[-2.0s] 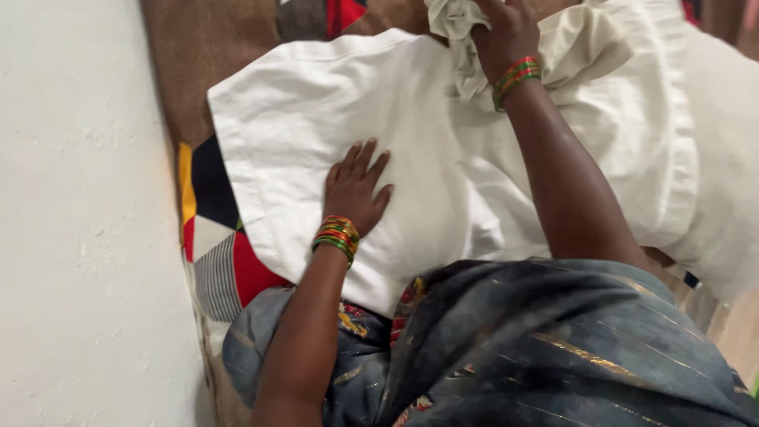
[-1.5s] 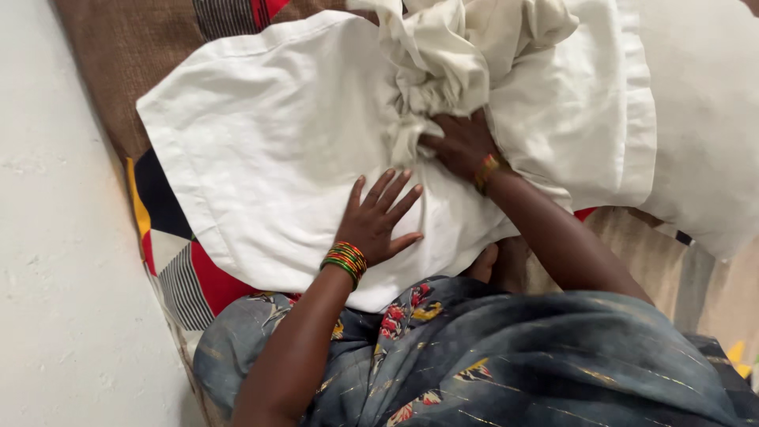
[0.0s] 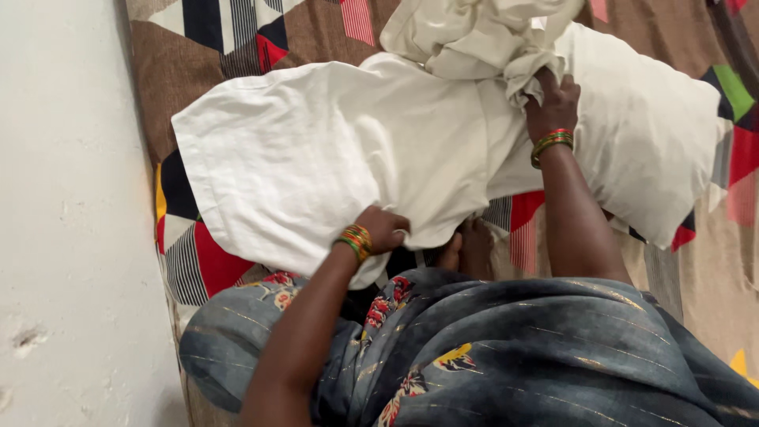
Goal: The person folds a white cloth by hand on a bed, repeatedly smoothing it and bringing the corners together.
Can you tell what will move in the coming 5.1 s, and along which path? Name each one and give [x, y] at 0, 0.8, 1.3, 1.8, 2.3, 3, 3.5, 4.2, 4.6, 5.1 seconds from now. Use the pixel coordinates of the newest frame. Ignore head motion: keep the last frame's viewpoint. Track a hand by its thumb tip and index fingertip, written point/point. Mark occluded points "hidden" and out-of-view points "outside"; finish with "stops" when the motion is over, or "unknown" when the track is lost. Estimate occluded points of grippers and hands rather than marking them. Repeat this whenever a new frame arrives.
white pillowcase: [374, 160] [351, 172] [363, 163] [353, 169] [365, 168] [368, 168] [357, 174] [366, 190] [362, 184] [351, 184]
crumpled cream cloth: [480, 36] [419, 112] [421, 55] [431, 102] [461, 51] [462, 36] [418, 81] [438, 104] [435, 84] [432, 99]
left hand: [398, 236]/[405, 233] [433, 252]/[452, 228] [423, 255]/[448, 224] [424, 256]/[451, 225] [475, 199]/[470, 168] [470, 191]/[453, 153] [450, 186]/[457, 177] [477, 216]/[476, 211] [460, 206]/[466, 178] [426, 194]/[417, 176]
right hand: [526, 103]/[535, 72] [445, 218]/[440, 211] [458, 63]/[460, 51] [458, 156]/[463, 142] [523, 76]/[526, 43] [492, 53]/[490, 24] [431, 133]/[415, 126] [472, 164]/[466, 151] [461, 121]/[452, 113] [448, 171]/[447, 156]

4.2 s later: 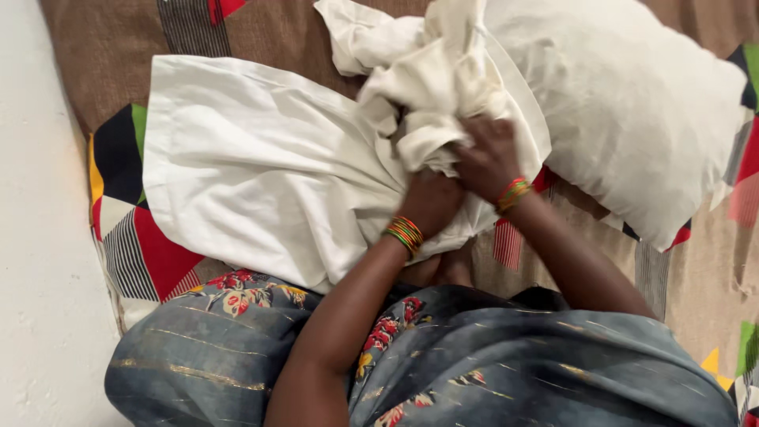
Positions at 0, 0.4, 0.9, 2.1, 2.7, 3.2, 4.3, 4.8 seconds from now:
white pillowcase: [338, 172] [332, 166] [320, 165] [332, 170] [328, 170] [331, 169] [323, 185] [321, 184]
crumpled cream cloth: [421, 77] [421, 51] [416, 69] [614, 106] [631, 60] [586, 50] [556, 67] [529, 95]
left hand: [459, 208]/[459, 201] [441, 197]/[449, 165] [404, 180]/[396, 159] [404, 178]/[397, 150] [403, 177]/[397, 150] [405, 177]/[398, 149] [288, 116]/[303, 90] [289, 101]/[303, 82]
right hand: [457, 152]/[450, 136] [449, 98]/[438, 87] [430, 155]/[429, 139] [709, 29]/outside [740, 1]/outside [491, 112]/[508, 75] [460, 121]/[463, 60] [459, 137]/[457, 101]

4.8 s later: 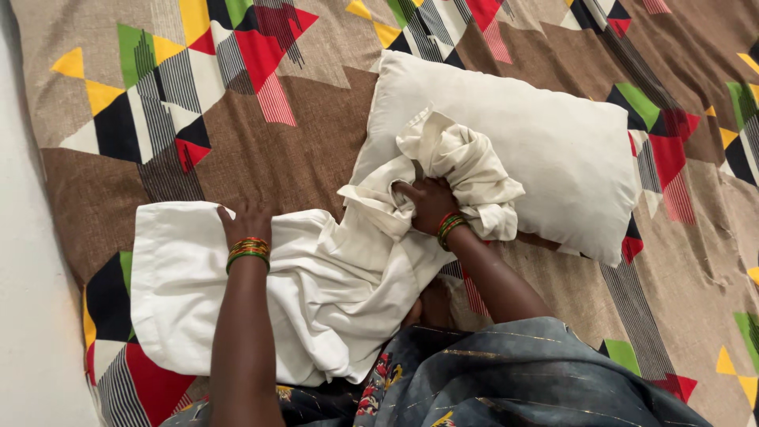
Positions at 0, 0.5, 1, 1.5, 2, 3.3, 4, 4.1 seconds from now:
white pillowcase: [299, 285] [313, 291] [315, 273] [313, 250] [264, 162] [200, 114] [292, 206] [297, 210]
crumpled cream cloth: [451, 172] [477, 163] [475, 141] [440, 106] [595, 57] hidden [517, 166] [574, 156]
left hand: [258, 220]/[268, 202] [189, 276]/[199, 269] [161, 287]/[172, 276] [125, 249]/[131, 245] outside outside [172, 359]/[163, 355] [177, 360]/[162, 356]
right hand: [406, 216]/[395, 189] [439, 192]/[443, 157] [467, 142]/[472, 120] [424, 110]/[441, 72] [547, 81]/[557, 55] unknown

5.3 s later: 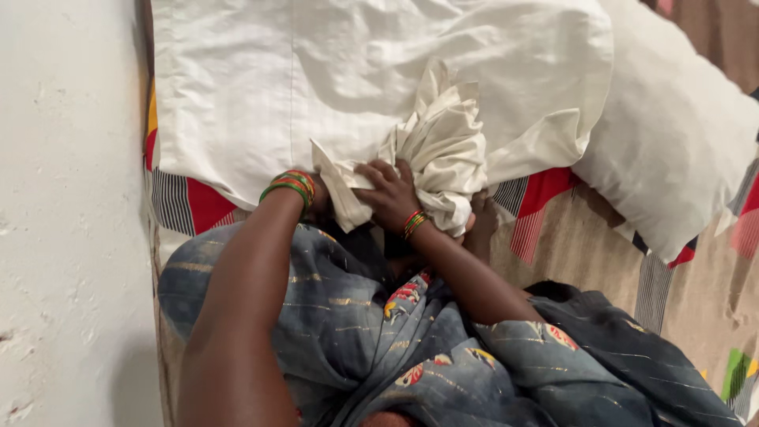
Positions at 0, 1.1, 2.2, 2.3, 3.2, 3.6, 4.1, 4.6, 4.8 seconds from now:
white pillowcase: [362, 83] [363, 73] [370, 93] [360, 93] [368, 101] [373, 101] [361, 104] [356, 105] [363, 100]
crumpled cream cloth: [427, 154] [459, 134] [567, 136] [550, 131] [575, 142] [516, 155] [550, 161] [513, 139] [490, 145]
left hand: [318, 214]/[334, 202] [376, 220]/[390, 189] [432, 210]/[453, 196] [430, 216]/[450, 202] [433, 214]/[441, 209] [422, 206]/[431, 199] [423, 201]/[434, 197] [418, 209]/[427, 206] [423, 203]/[426, 198]
right hand: [371, 205]/[355, 191] [422, 174]/[407, 155] [554, 158]/[570, 113] [527, 155]/[530, 112] [549, 167]/[562, 125] [450, 173]/[446, 146] [530, 166]/[537, 137] [470, 142]/[463, 120] [427, 160]/[417, 139]

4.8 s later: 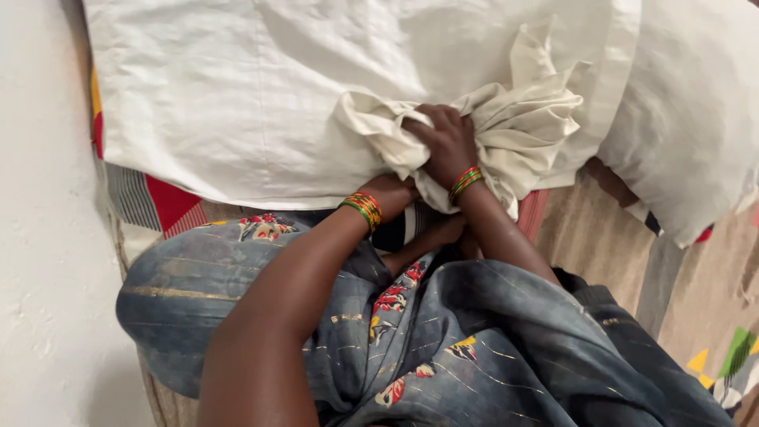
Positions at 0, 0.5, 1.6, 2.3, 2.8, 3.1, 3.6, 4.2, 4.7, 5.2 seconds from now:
crumpled cream cloth: [486, 130] [520, 90] [554, 85] [611, 102] [545, 139] [568, 136] [651, 108] [564, 116] [641, 126] [638, 124]
left hand: [414, 192]/[417, 186] [413, 200]/[423, 197] [404, 200]/[423, 199] [403, 197]/[422, 197] [397, 196]/[421, 195] [395, 195]/[419, 194] [422, 205]/[428, 199] [415, 181]/[432, 131] [420, 214]/[441, 181] [432, 214]/[437, 213]
right hand: [415, 148]/[403, 125] [484, 69]/[486, 25] [551, 84]/[540, 58] [595, 88]/[591, 64] [503, 157]/[491, 141] [525, 135]/[531, 125] [648, 90]/[664, 60] [523, 125]/[508, 104] [633, 105]/[666, 64] [627, 101]/[660, 60]

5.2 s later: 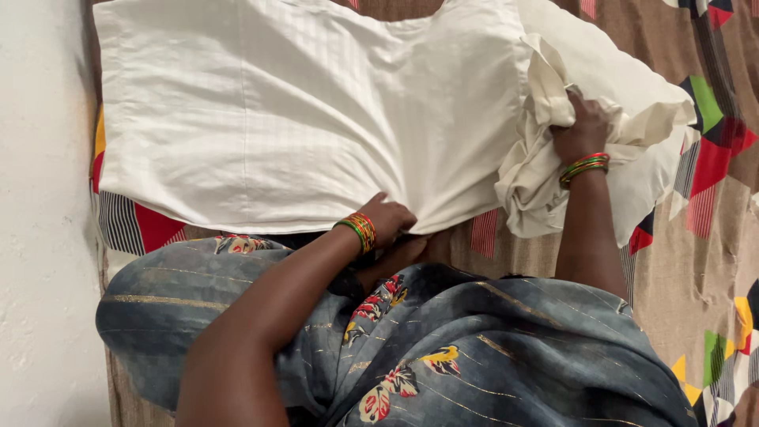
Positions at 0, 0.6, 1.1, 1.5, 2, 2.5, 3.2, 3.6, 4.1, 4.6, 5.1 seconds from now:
white pillowcase: [320, 119] [317, 137] [307, 123] [308, 126] [314, 123] [309, 125] [316, 114] [315, 140] [311, 120] [306, 121] [286, 127]
crumpled cream cloth: [563, 142] [511, 93] [456, 109] [523, 104] [478, 91] [529, 91] [393, 112] [398, 102] [389, 75] [340, 72] [295, 59]
left hand: [400, 229]/[405, 228] [412, 196]/[419, 175] [377, 181]/[358, 132] [379, 184]/[365, 132] [378, 180]/[365, 135] [379, 177]/[370, 135] [342, 205]/[339, 163] [348, 211]/[341, 161] [322, 168]/[314, 141] [306, 166]/[299, 149] [256, 127]/[241, 103]
right hand: [551, 125]/[567, 91] [497, 101]/[499, 69] [408, 137]/[395, 119] [514, 95]/[514, 69] [426, 95]/[408, 78] [534, 73]/[534, 39] [336, 142]/[318, 133] [342, 111]/[329, 95] [342, 66]/[332, 42] [290, 87]/[268, 72] [242, 79]/[226, 59]

